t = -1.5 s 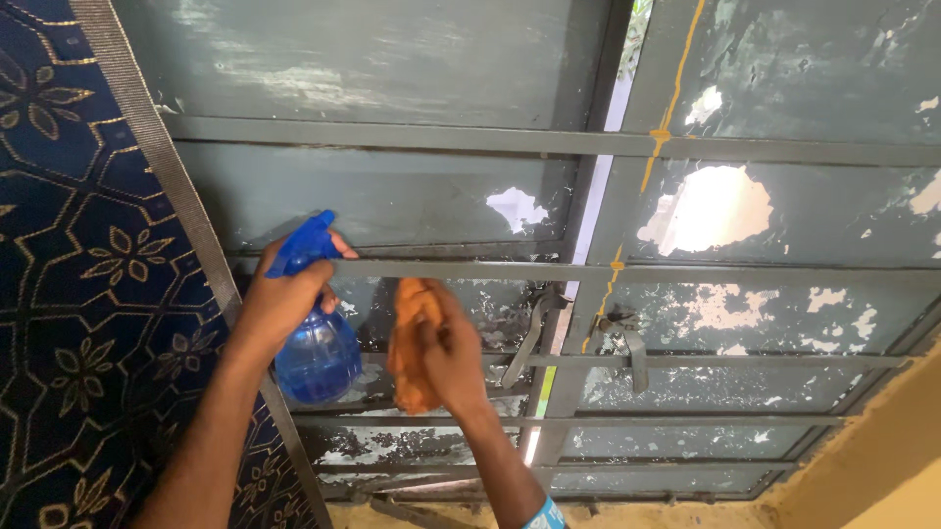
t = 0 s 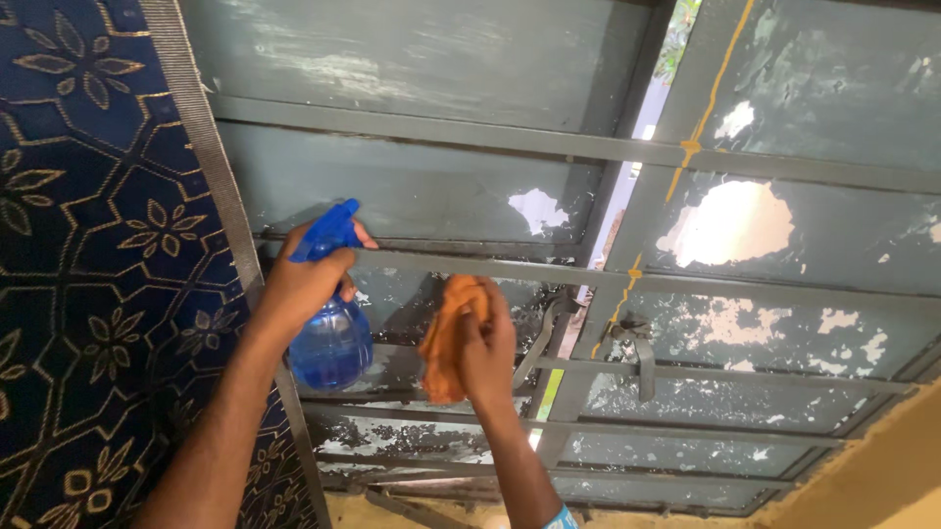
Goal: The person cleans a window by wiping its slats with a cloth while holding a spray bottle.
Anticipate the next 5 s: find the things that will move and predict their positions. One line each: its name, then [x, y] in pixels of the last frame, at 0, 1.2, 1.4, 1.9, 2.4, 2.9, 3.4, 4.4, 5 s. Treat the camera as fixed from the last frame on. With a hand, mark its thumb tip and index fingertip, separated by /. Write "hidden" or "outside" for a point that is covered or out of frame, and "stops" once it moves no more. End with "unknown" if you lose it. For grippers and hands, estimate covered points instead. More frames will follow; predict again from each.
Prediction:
orange cloth: [448, 336] [482, 320] [469, 326] [475, 325] [455, 332] [445, 337] [459, 326] [410, 359] [445, 341]
right hand: [469, 318]/[478, 288] [507, 318]/[539, 290] [493, 322]/[505, 292] [502, 324]/[514, 301] [487, 323]/[471, 308] [475, 325]/[455, 314] [489, 319]/[468, 301] [423, 332]/[432, 300] [462, 330]/[455, 295]

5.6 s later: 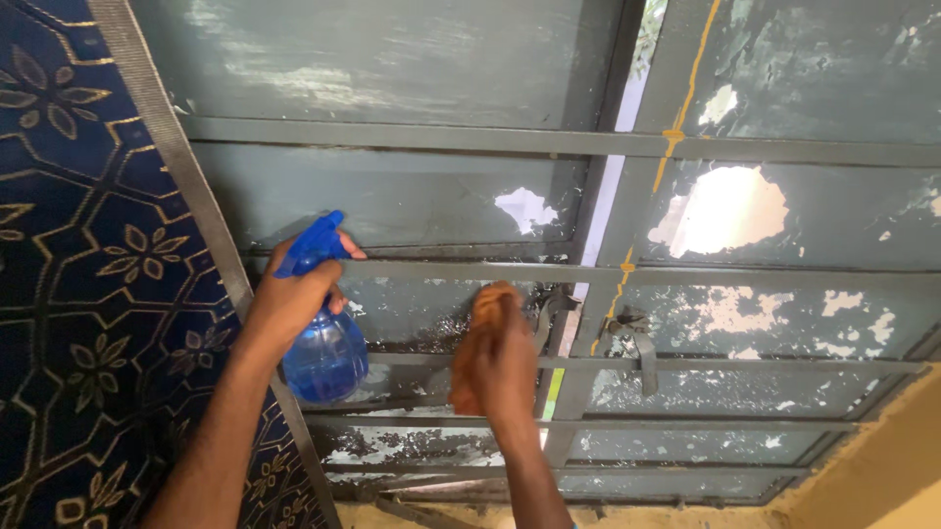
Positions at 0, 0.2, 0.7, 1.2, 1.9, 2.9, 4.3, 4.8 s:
orange cloth: [475, 347] [458, 348] [483, 331] [430, 343] [475, 336] [492, 332] [461, 367] [454, 361]
right hand: [492, 329]/[501, 290] [473, 325]/[487, 287] [512, 298]/[526, 266] [453, 316]/[463, 277] [499, 304]/[512, 273] [523, 301]/[546, 272] [471, 341]/[474, 314] [465, 341]/[476, 302]

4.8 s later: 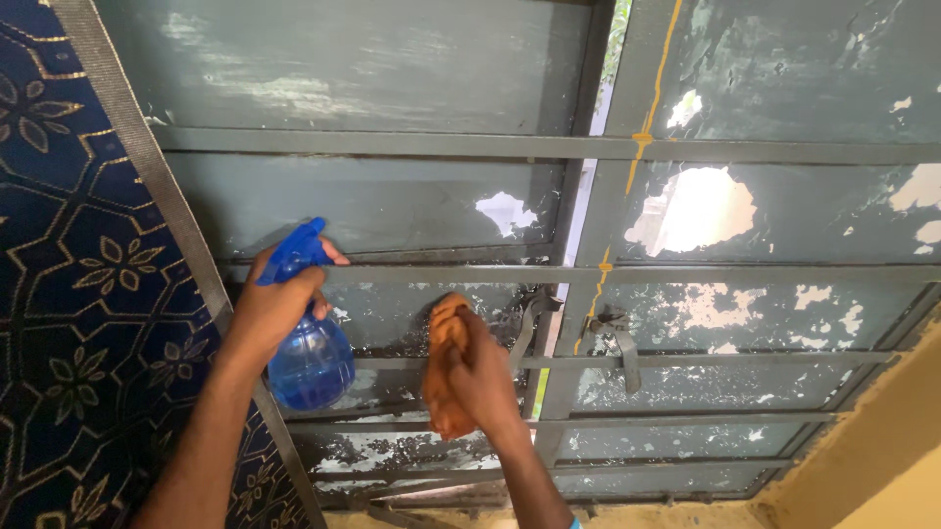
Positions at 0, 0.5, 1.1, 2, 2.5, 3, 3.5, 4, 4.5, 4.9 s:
blue spray bottle: [306, 332] [308, 334] [308, 334] [305, 334] [304, 335] [270, 392] [314, 420] [306, 419] [268, 424] [242, 426]
orange cloth: [444, 364] [441, 349] [442, 356] [433, 348] [431, 350] [434, 349] [432, 348] [430, 350] stops
left hand: [319, 275]/[334, 255] [323, 273]/[336, 256] [321, 274]/[335, 259] [320, 275]/[335, 259] [319, 280]/[335, 263] [283, 324]/[297, 303] [337, 358]/[349, 343] [326, 356]/[340, 342] [287, 357]/[301, 342] [260, 360]/[274, 344]
right hand: [455, 345]/[464, 306] [453, 332]/[451, 293] [449, 337]/[440, 303] [443, 320]/[438, 283] [442, 336]/[428, 301] [443, 332]/[430, 299] [444, 332]/[426, 300] [441, 334]/[425, 301] [439, 334]/[420, 306] [434, 338]/[413, 314]

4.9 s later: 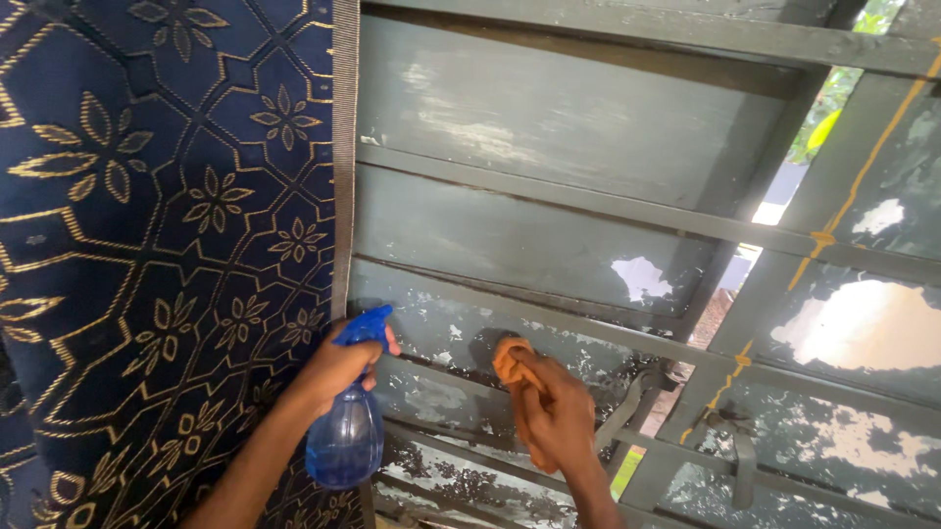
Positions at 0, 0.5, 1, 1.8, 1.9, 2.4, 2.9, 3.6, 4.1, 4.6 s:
blue spray bottle: [347, 407] [333, 409] [345, 354] [354, 317] stops
orange cloth: [520, 394] [522, 393] [521, 394] [519, 394] [520, 394] [519, 399] [493, 383] [471, 380] [474, 375] [467, 371]
left hand: [377, 353]/[391, 343] [365, 356]/[380, 346] [359, 315]/[381, 285] [372, 282]/[397, 261] [372, 283]/[395, 264] [367, 283]/[391, 259] [368, 281]/[390, 254] [369, 285]/[394, 257] stops
right hand: [533, 383]/[519, 354] [532, 386]/[517, 355] [532, 386]/[518, 355] [528, 391]/[515, 358] [530, 391]/[516, 358] [533, 395]/[517, 360] [508, 378]/[519, 333] [490, 361]/[499, 328] [498, 349]/[507, 321] [493, 343]/[501, 320]

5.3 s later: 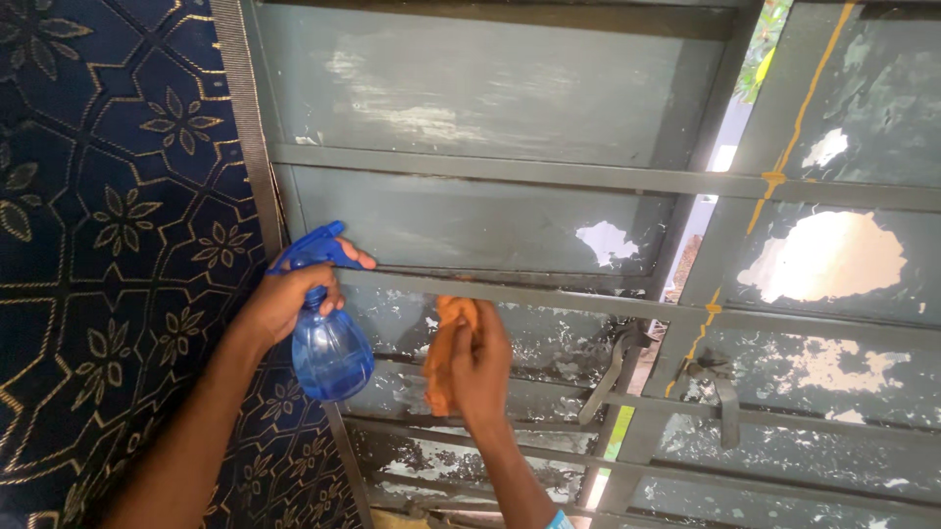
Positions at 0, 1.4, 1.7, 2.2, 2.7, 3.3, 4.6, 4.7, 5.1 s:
orange cloth: [445, 353] [447, 356] [447, 359] [458, 364] [446, 380] [457, 384] [450, 371] stops
right hand: [466, 321]/[463, 297] [470, 331]/[471, 299] [467, 331]/[471, 299] [474, 358]/[468, 322] [457, 365]/[446, 331] [459, 362]/[444, 337] [464, 361]/[454, 323] [475, 352]/[475, 310] [473, 346]/[472, 304]

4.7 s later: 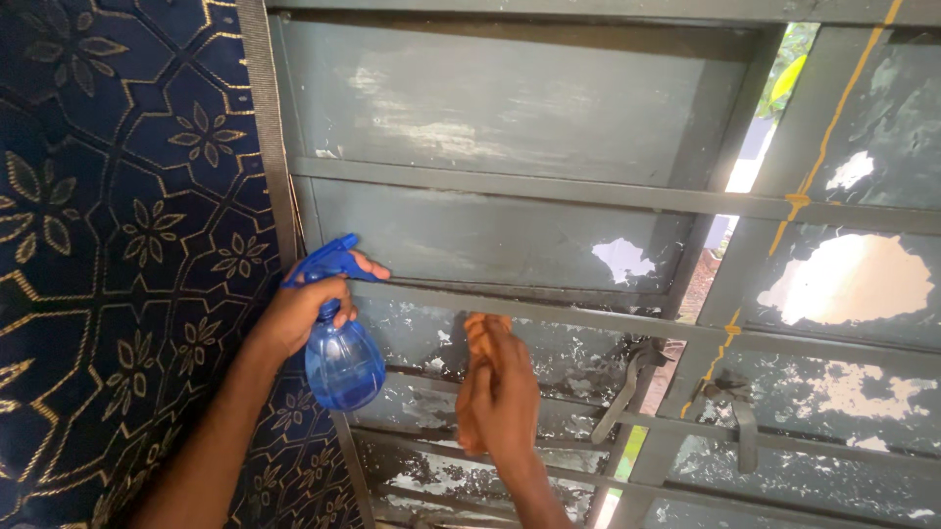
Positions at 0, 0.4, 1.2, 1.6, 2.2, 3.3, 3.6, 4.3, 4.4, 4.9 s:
orange cloth: [472, 379] [470, 378] [453, 373] [451, 372] [439, 372] [432, 370] [420, 370] [408, 371] [401, 369] [400, 376]
right hand: [490, 365]/[491, 322] [487, 359]/[488, 316] [473, 349]/[480, 309] [470, 348]/[475, 309] [459, 351]/[455, 311] [447, 343]/[438, 308] [432, 346]/[421, 307] [414, 349]/[401, 313] [411, 342]/[400, 302] [388, 343]/[367, 312]

